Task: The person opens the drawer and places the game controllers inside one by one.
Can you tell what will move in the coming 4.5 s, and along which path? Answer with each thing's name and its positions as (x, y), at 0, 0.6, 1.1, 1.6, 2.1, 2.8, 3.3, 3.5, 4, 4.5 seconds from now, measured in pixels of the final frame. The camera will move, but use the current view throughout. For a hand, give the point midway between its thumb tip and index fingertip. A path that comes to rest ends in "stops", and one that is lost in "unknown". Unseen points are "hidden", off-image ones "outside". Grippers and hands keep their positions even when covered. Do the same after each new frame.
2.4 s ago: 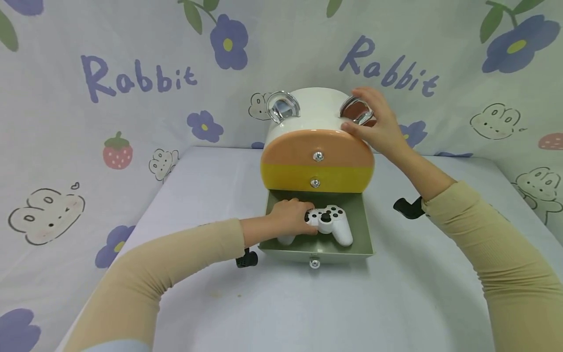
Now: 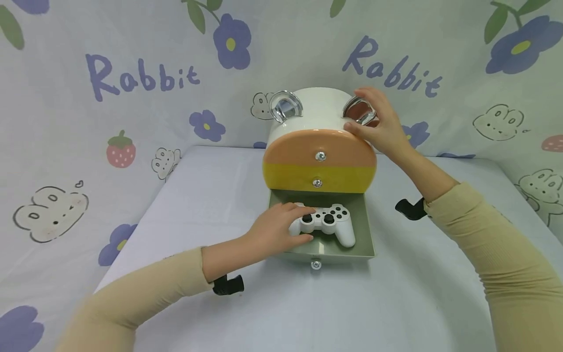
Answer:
white game controller: (318, 219) (317, 219) (317, 219) (317, 215) (318, 204) (317, 197) (317, 193) hidden hidden hidden
green drawer with silver knob: (318, 232) (318, 232) (317, 232) (317, 227) (318, 217) (318, 210) (317, 204) stops
left hand: (304, 227) (305, 270) (311, 274) (310, 264) (313, 245) (312, 231) (312, 215) (312, 211) (312, 207) (312, 206)

